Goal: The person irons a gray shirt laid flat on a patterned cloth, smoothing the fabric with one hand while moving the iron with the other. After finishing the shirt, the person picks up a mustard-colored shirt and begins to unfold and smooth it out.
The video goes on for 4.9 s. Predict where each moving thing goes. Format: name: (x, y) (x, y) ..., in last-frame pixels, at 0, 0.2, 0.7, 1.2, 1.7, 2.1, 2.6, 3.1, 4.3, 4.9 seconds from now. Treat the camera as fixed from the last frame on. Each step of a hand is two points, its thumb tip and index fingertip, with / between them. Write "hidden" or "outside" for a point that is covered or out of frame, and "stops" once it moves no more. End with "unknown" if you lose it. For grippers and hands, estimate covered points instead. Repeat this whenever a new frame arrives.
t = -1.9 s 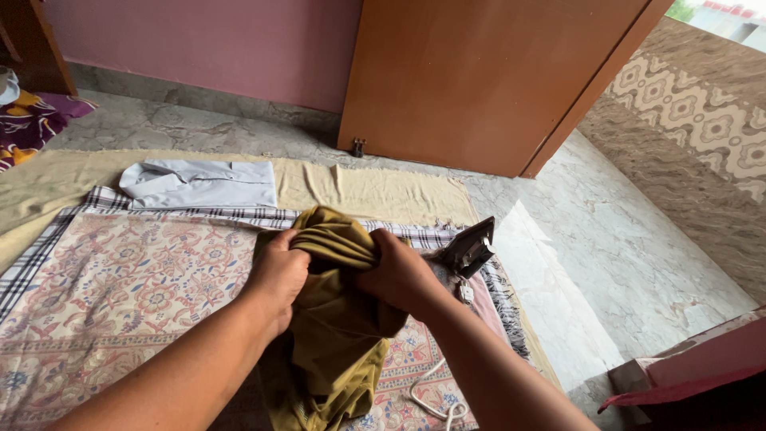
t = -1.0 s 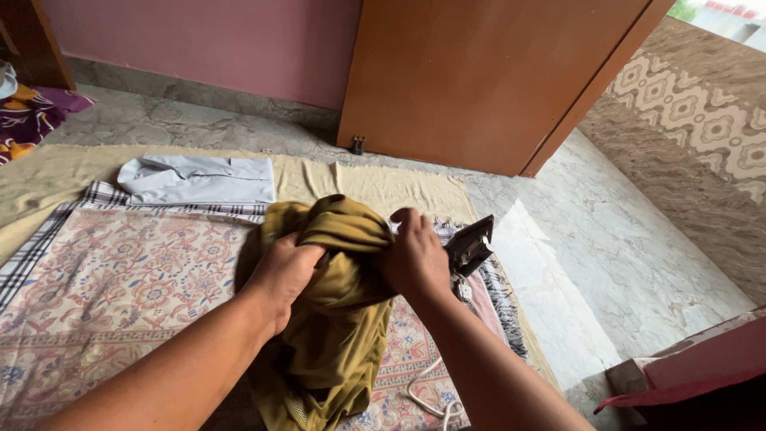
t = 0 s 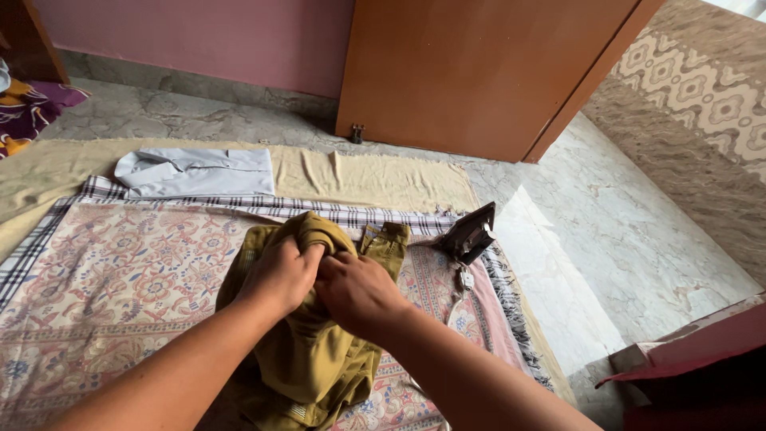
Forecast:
left hand: (319, 244)/(305, 245) (321, 254)/(306, 266) (329, 243)/(326, 256) (310, 230)/(283, 213) (324, 230)/(331, 241) (308, 221)/(318, 227) (346, 257)/(328, 241) (316, 223)/(318, 234) (339, 253)/(332, 230) (344, 247)/(331, 242)
right hand: (324, 294)/(324, 292) (338, 307)/(332, 299) (345, 263)/(344, 254) (362, 230)/(355, 225) (362, 274)/(366, 236) (358, 232)/(361, 222) (370, 228)/(368, 226) (352, 251)/(368, 225) (373, 236)/(384, 225) (382, 242)/(384, 231)

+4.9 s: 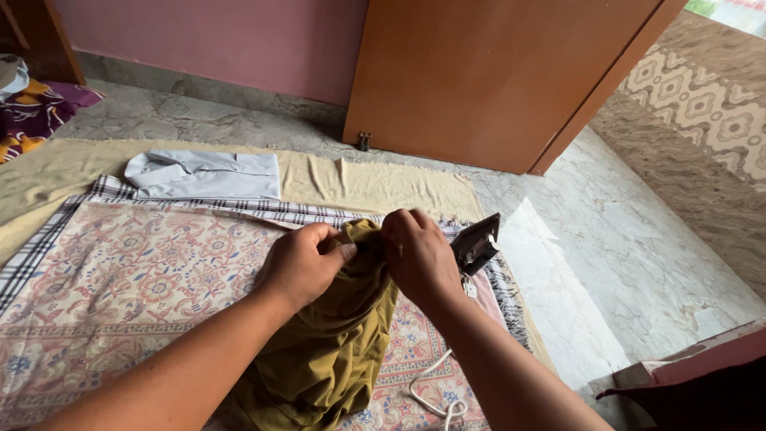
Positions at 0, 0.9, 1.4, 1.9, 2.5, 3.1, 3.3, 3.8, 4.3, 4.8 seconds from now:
left hand: (352, 247)/(340, 242) (358, 276)/(336, 256) (349, 262)/(345, 254) (349, 282)/(353, 255) (344, 229)/(337, 217) (325, 225)/(312, 226) (322, 228)/(307, 227) (333, 236)/(321, 232) (332, 272)/(319, 257) (330, 256)/(331, 241)
right hand: (390, 243)/(392, 231) (393, 242)/(413, 232) (376, 251)/(400, 242) (368, 262)/(387, 254) (353, 285)/(364, 229) (380, 258)/(395, 243) (371, 253)/(381, 236) (358, 253)/(364, 240) (367, 239)/(350, 238) (370, 226)/(357, 228)

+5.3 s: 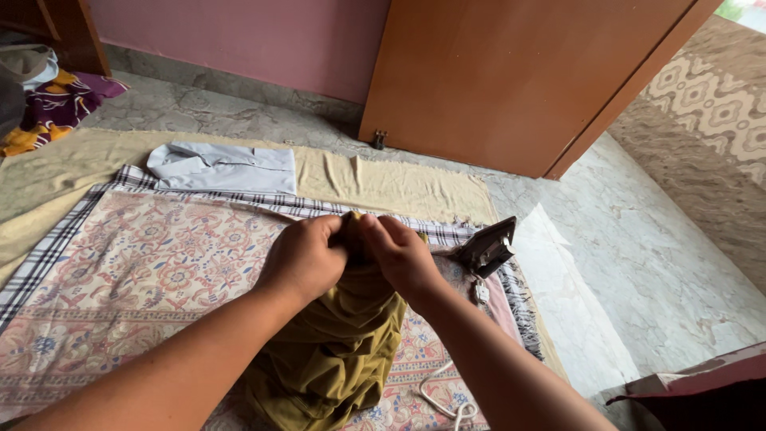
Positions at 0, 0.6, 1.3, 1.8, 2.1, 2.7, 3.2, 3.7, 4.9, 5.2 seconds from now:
mustard-colored shirt: (335, 328) (333, 316) (330, 315) (326, 305) (327, 305) (325, 320) (332, 325) (336, 328) (328, 330) (335, 329)
left hand: (341, 245)/(344, 234) (324, 223)/(323, 217) (314, 225)/(324, 220) (287, 198)/(285, 201) (245, 181)/(248, 177) (320, 221)/(306, 233) (348, 254)/(342, 231) (370, 258)/(353, 238) (345, 239)/(324, 240) (358, 254)/(344, 244)
right hand: (365, 216)/(356, 223) (370, 284)/(376, 241) (382, 277)/(394, 249) (384, 270)/(387, 247) (382, 292)/(388, 253) (355, 249)/(364, 244) (385, 252)/(378, 233) (394, 244)/(398, 220) (354, 253)/(364, 230) (361, 262)/(371, 236)

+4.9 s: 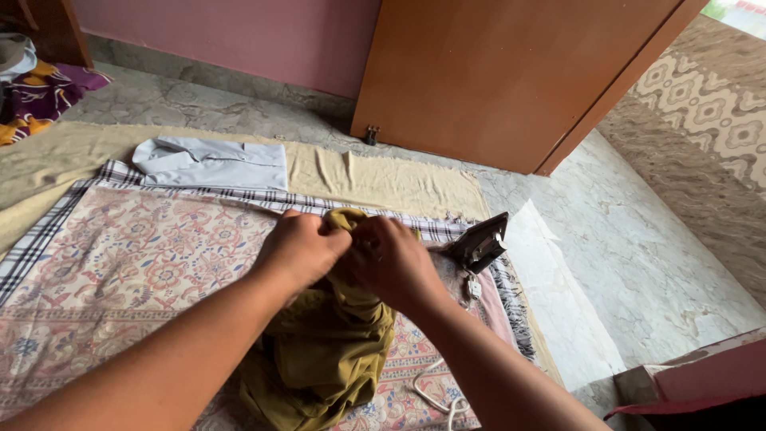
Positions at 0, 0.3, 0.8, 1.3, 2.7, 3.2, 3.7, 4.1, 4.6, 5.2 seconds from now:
mustard-colored shirt: (326, 329) (332, 328) (335, 326) (336, 320) (329, 318) (331, 323) (330, 323) stops
left hand: (342, 238)/(321, 239) (355, 253)/(341, 243) (367, 260)/(343, 252) (348, 254)/(360, 240) (349, 237)/(347, 229) (326, 246)/(342, 233) (346, 241)/(343, 229) (336, 247)/(339, 200) (358, 247)/(347, 239) (325, 206)/(323, 208)
right hand: (352, 252)/(362, 229) (358, 261)/(368, 236) (376, 245)/(388, 230) (380, 229)/(395, 223) (375, 254)/(365, 239) (376, 240)/(373, 231) (373, 254)/(369, 241) (397, 219)/(395, 214) (390, 232)/(395, 222) (364, 260)/(370, 246)

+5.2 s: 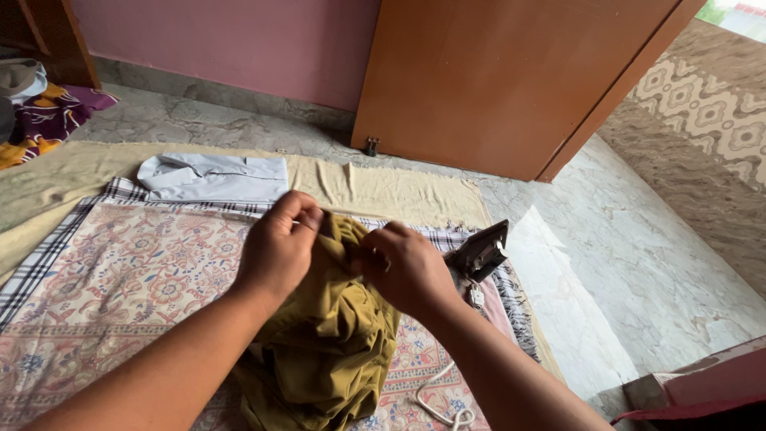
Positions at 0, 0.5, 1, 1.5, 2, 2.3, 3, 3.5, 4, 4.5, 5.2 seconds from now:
left hand: (318, 212)/(316, 215) (318, 213)/(312, 207) (311, 260)/(323, 255) (307, 219)/(310, 217) (283, 191)/(281, 195) (325, 241)/(301, 252) (293, 185)/(285, 188) (306, 197)/(314, 202) (298, 214)/(299, 223) (308, 218)/(309, 223) (267, 210)/(260, 195)
right hand: (358, 264)/(363, 250) (378, 233)/(380, 231) (355, 254)/(360, 240) (341, 257)/(353, 219) (335, 255)/(347, 230) (355, 250)/(362, 228) (360, 246)/(375, 226) (356, 283)/(384, 208) (412, 264)/(406, 251) (337, 302)/(358, 270) (373, 255)/(372, 242)

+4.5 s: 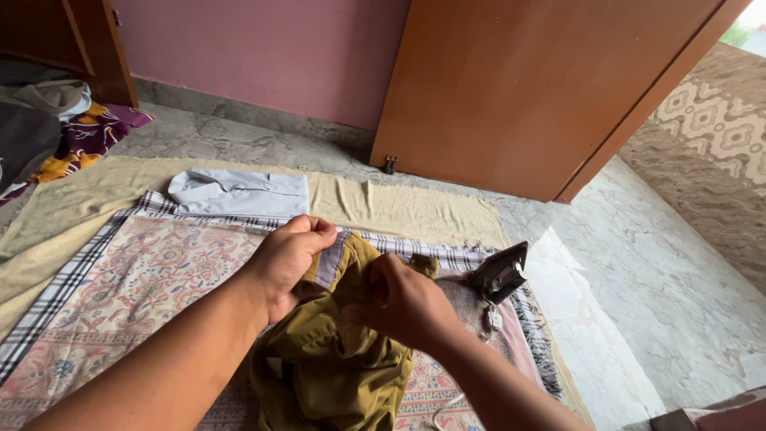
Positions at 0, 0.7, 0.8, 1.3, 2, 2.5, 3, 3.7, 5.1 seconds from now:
mustard-colored shirt: (335, 340) (344, 328) (342, 328) (339, 310) (346, 311) (354, 322) (353, 319) (349, 328) (328, 309)
left hand: (331, 230)/(332, 235) (293, 222)/(287, 207) (287, 218)/(278, 202) (300, 231)/(321, 219) (317, 257)/(322, 243) (363, 293)/(357, 271) (352, 281)/(341, 253) (320, 277)/(357, 253) (249, 191)/(281, 207)
right hand: (357, 312)/(378, 281) (393, 267)/(391, 254) (389, 274)/(387, 262) (394, 248)/(397, 243) (420, 237)/(431, 228) (431, 231)/(448, 226) (462, 231)/(477, 223) (460, 236)/(468, 231) (339, 260)/(298, 237)

